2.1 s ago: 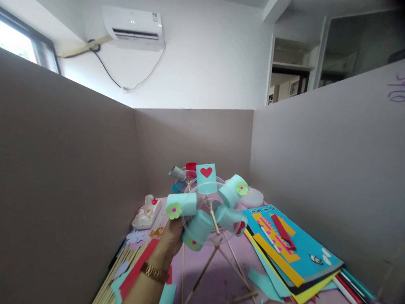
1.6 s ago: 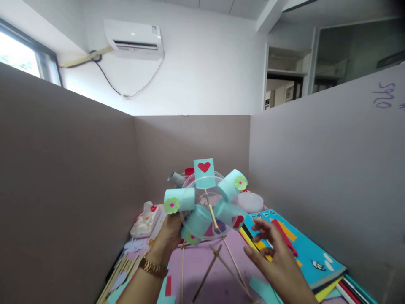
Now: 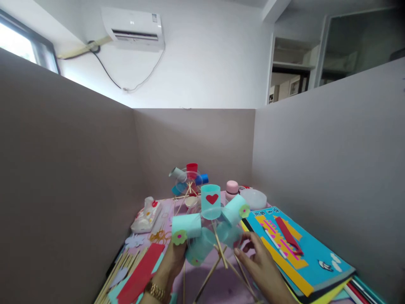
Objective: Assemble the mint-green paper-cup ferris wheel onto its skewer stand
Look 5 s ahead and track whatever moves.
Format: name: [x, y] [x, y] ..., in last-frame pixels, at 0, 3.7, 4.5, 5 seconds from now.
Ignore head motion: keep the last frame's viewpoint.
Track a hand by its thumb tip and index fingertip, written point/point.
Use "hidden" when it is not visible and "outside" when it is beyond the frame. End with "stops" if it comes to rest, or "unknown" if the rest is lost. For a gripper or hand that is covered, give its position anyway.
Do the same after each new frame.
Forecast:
right hand: [236, 247]/[238, 242] [250, 229]/[247, 208] [226, 260]/[221, 279] [225, 262]/[221, 280]

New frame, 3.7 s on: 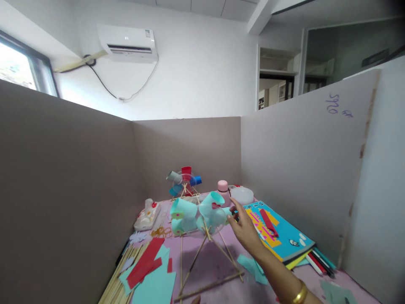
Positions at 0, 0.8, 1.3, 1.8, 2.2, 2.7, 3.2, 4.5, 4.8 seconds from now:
right hand: [230, 215]/[228, 200] [209, 234]/[207, 250] [208, 236]/[207, 251] [214, 235]/[217, 247] [207, 236]/[208, 252] [208, 236]/[209, 251] stops

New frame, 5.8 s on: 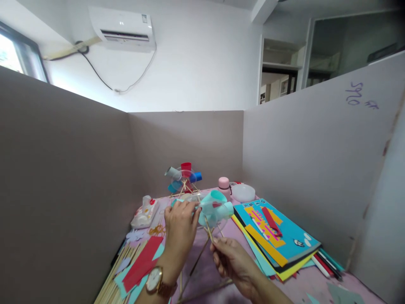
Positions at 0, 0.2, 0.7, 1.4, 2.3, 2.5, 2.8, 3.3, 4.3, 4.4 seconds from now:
mint-green paper-cup ferris wheel with skewer axle: [203, 210] [203, 209] [202, 209] [200, 210] [201, 211] [199, 213] [199, 213] [204, 203] [239, 216] [237, 222]
left hand: [199, 208]/[200, 206] [199, 207]/[199, 207] [196, 209]/[196, 205] [188, 240]/[188, 241] [194, 233]/[193, 234] [193, 237]/[191, 233] [192, 240]/[189, 234] [190, 244]/[187, 238] unknown
right hand: [212, 237]/[211, 251] [212, 238]/[211, 253] [213, 240]/[212, 254] [212, 238]/[209, 253] [211, 241]/[211, 255] [211, 241]/[210, 255] [211, 241]/[212, 255] [216, 238]/[218, 253] [358, 249]/[402, 276] [358, 254]/[401, 285]

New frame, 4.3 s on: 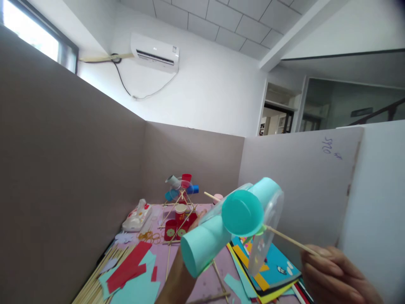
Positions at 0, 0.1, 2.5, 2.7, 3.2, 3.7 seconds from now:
mint-green paper-cup ferris wheel with skewer axle: [235, 222] [234, 226] [250, 294] [241, 296] [247, 301] outside
right hand: [314, 250]/[340, 272] [315, 254]/[339, 279] [272, 293]/outside [271, 293]/[269, 303] [270, 303]/outside outside

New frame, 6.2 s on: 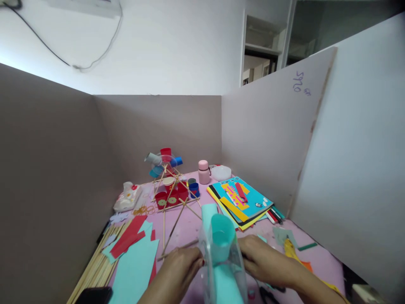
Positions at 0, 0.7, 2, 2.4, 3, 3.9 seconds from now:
mint-green paper-cup ferris wheel with skewer axle: [221, 254] [219, 255] [211, 258] stops
right hand: [237, 257]/[239, 269] [234, 253]/[237, 265] [230, 252]/[236, 265] [229, 256]/[230, 260] [231, 255]/[230, 257] [233, 254]/[234, 263]

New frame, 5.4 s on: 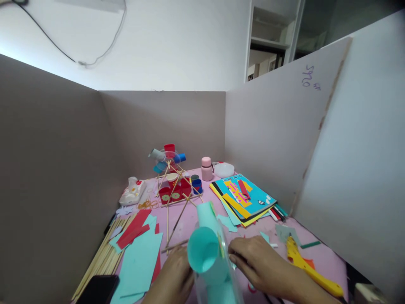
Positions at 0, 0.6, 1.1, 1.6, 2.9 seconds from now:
mint-green paper-cup ferris wheel with skewer axle: [212, 255] [219, 258] [223, 258] [226, 253] [229, 253]
left hand: [203, 262]/[209, 263] [206, 267]/[213, 274] [206, 261]/[214, 259] [206, 258]/[209, 268] [193, 252]/[202, 242]

